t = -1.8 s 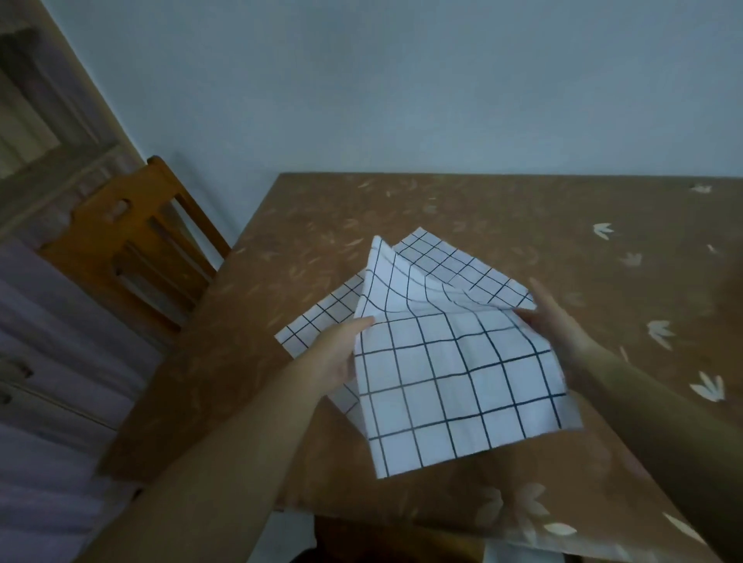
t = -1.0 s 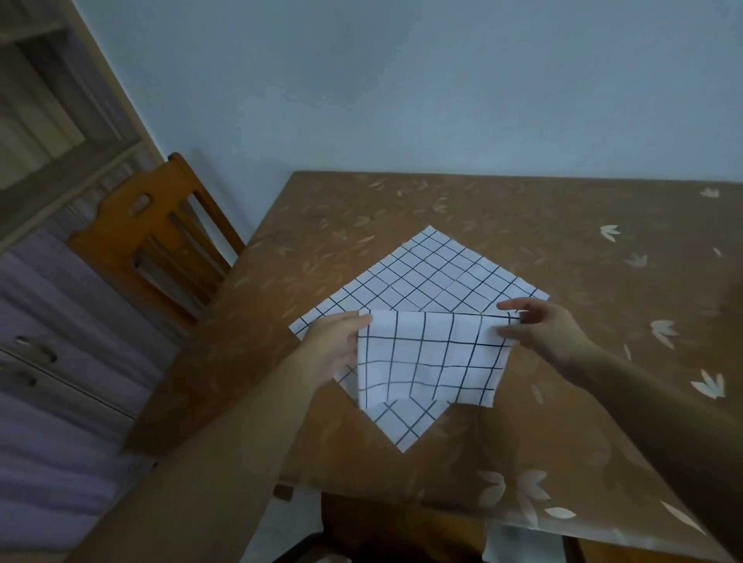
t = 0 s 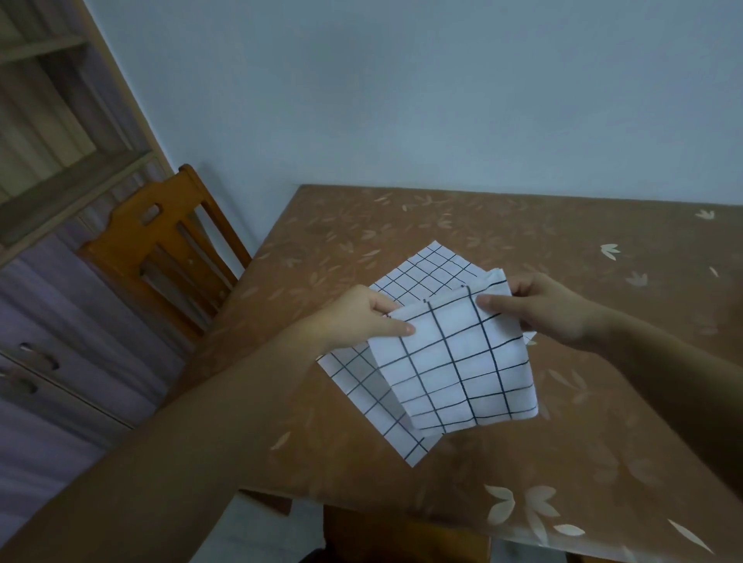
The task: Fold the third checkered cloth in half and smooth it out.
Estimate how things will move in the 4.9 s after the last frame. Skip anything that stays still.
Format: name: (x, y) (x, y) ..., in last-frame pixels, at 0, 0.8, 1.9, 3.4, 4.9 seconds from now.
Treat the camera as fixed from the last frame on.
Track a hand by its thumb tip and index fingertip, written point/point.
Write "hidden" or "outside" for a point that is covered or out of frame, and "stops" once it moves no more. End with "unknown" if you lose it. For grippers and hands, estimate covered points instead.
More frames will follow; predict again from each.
white checkered cloth: (459, 360) (436, 327) (440, 392) (443, 427) (448, 432)
left hand: (422, 328)/(411, 329) (422, 283)/(420, 281) (394, 307)/(384, 299) (434, 400)/(429, 361) (465, 513)/(454, 461)
right hand: (478, 301)/(474, 315) (493, 289)/(492, 288) (475, 345)/(471, 352) (459, 463)/(470, 418) (484, 464)/(501, 436)

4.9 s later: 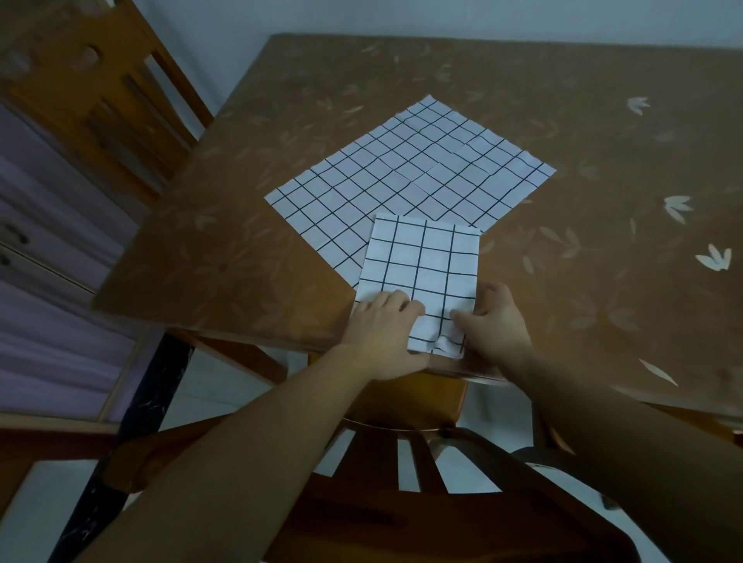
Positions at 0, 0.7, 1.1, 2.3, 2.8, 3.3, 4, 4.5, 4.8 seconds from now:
left hand: (431, 351)/(424, 308) (432, 346)/(423, 308) (388, 314)/(389, 315) (377, 287)/(370, 270) (380, 287)/(378, 257) (380, 283)/(380, 254) (445, 302)/(440, 257) (436, 305)/(416, 249) (413, 305)/(395, 246)
right hand: (455, 308)/(478, 285) (442, 289)/(455, 287) (475, 310)/(457, 299) (470, 299)/(484, 328) (478, 295)/(485, 327) (478, 287)/(485, 317) (475, 275)/(492, 283) (455, 281)/(470, 252) (465, 283)/(481, 254)

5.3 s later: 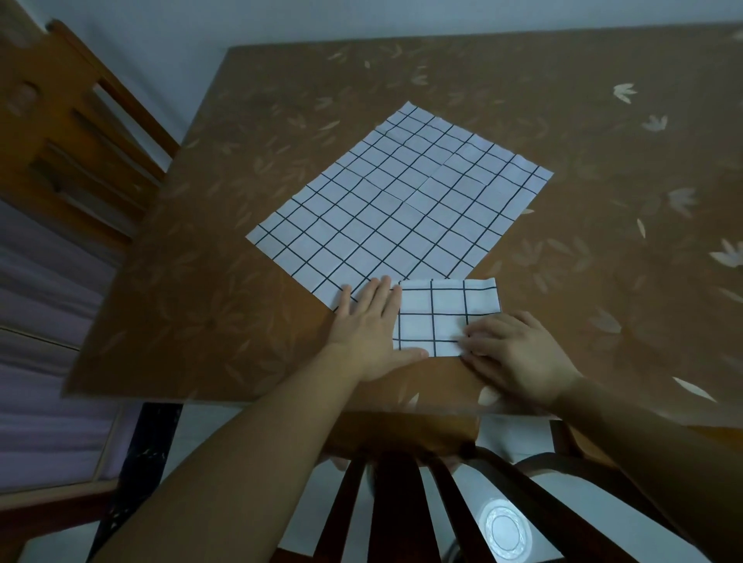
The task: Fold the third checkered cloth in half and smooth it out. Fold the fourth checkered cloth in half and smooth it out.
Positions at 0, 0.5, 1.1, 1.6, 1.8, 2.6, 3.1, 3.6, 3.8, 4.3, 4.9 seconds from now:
white checkered cloth: (439, 316) (439, 316) (436, 316) (440, 309) (425, 302) (429, 331) stops
white checkered cloth: (398, 209) (398, 209) (398, 209) (400, 193) (394, 182) stops
left hand: (427, 346)/(396, 278) (440, 352)/(437, 323) (426, 369)/(420, 366) (378, 284)/(374, 262) (362, 263)/(357, 242) (435, 342)/(434, 293) (433, 360)/(416, 293) (406, 324)/(397, 281) (382, 319)/(368, 287) (192, 359)/(197, 292) outside
right hand: (467, 353)/(463, 346) (470, 353)/(472, 353) (468, 366)/(470, 344) (480, 336)/(473, 328) (465, 325)/(457, 319) (450, 355)/(452, 346) (451, 340)/(467, 294) (447, 319)/(468, 275) (484, 305)/(498, 270) (395, 321)/(430, 260) (43, 296)/(132, 246)

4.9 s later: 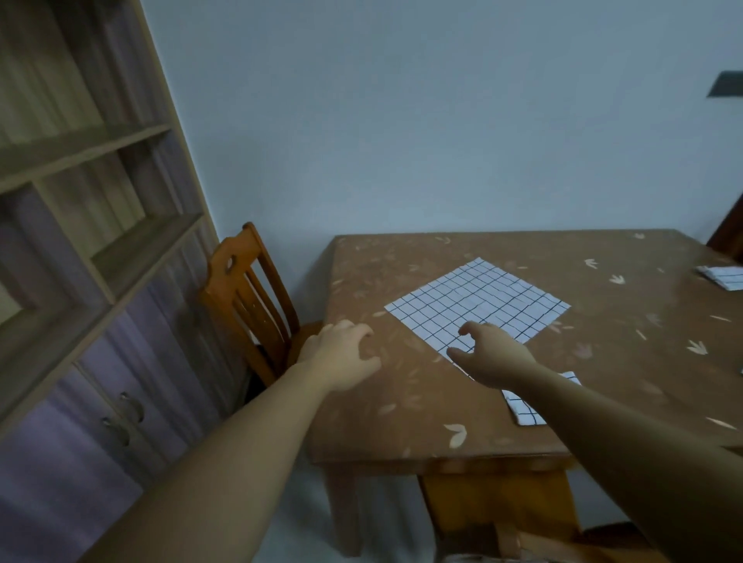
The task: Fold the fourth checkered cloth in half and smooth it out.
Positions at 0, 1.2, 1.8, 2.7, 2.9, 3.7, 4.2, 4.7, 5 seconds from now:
white checkered cloth: (477, 308) (477, 308) (477, 308) (453, 291) (458, 291) (426, 289) (430, 310) stops
left hand: (385, 352)/(372, 326) (397, 300)/(407, 289) (409, 326)/(416, 313) (421, 280)/(421, 288) (413, 261)/(412, 266) (380, 255)/(386, 271) (385, 312)/(386, 316) (394, 314)/(396, 322) (392, 308)/(393, 322)
right hand: (446, 345)/(461, 327) (428, 322)/(452, 318) (430, 342)/(455, 338) (440, 277)/(446, 270) (434, 280)/(484, 260) (409, 291)/(415, 295) (422, 341)/(448, 355) (410, 366)/(432, 344) (428, 352)/(428, 355)

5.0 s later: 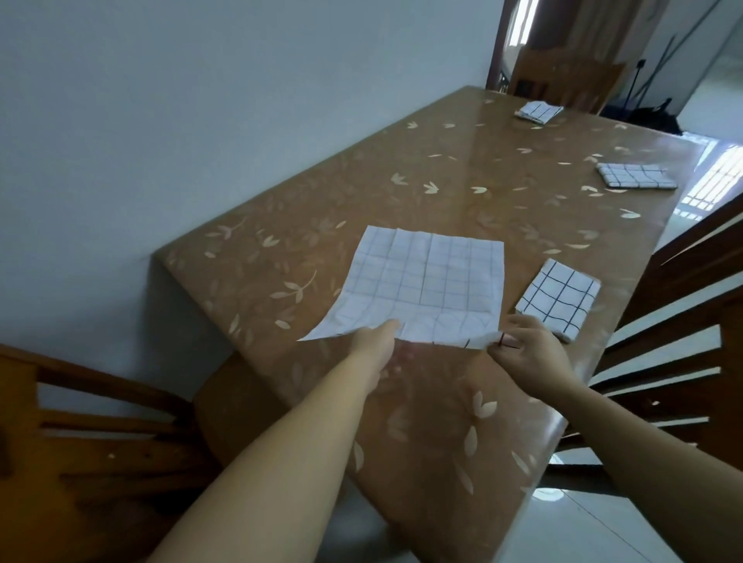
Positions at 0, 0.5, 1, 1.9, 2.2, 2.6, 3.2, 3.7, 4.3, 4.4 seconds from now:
white checkered cloth: (420, 288) (469, 297) (475, 290) (445, 307) (443, 303) (440, 303) (439, 298) stops
left hand: (397, 321)/(403, 335) (377, 325)/(350, 287) (381, 309)/(383, 321) (374, 325)/(361, 306) (374, 320)/(360, 301) (371, 317)/(355, 304) (436, 323)/(429, 296) (415, 325)/(400, 299) (462, 345)/(452, 316) (470, 345)/(457, 311)
right hand: (489, 344)/(487, 347) (559, 319)/(555, 325) (542, 278)/(546, 287) (518, 311)/(528, 305) (513, 307)/(525, 300) (508, 305)/(520, 301) (441, 316)/(439, 295) (476, 335)/(479, 311) (518, 330)/(521, 311) (513, 324)/(521, 305)

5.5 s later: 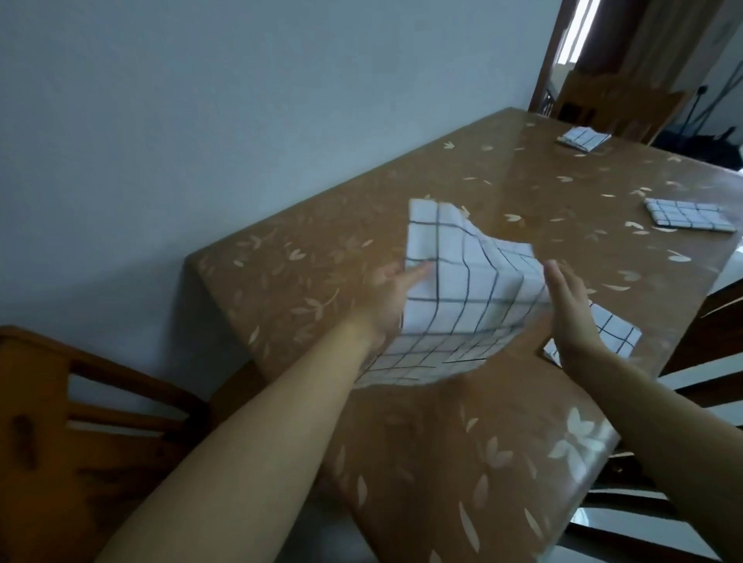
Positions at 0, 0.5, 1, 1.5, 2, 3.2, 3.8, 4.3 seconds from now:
white checkered cloth: (459, 296) (435, 373) (422, 336) (417, 330) (430, 316) (424, 310) (433, 372) (449, 357)
left hand: (434, 265)/(444, 276) (383, 315)/(391, 334) (366, 296)/(367, 286) (396, 285)/(401, 263) (386, 280)/(374, 265) (375, 255)/(386, 266) (403, 326)/(404, 329) (443, 373)/(436, 344)
right hand: (547, 258)/(534, 267) (477, 308)/(478, 300) (480, 318)/(480, 294) (440, 331)/(445, 303) (442, 262)/(437, 274) (467, 264)/(460, 274) (475, 359)/(473, 359) (454, 372)/(457, 343)

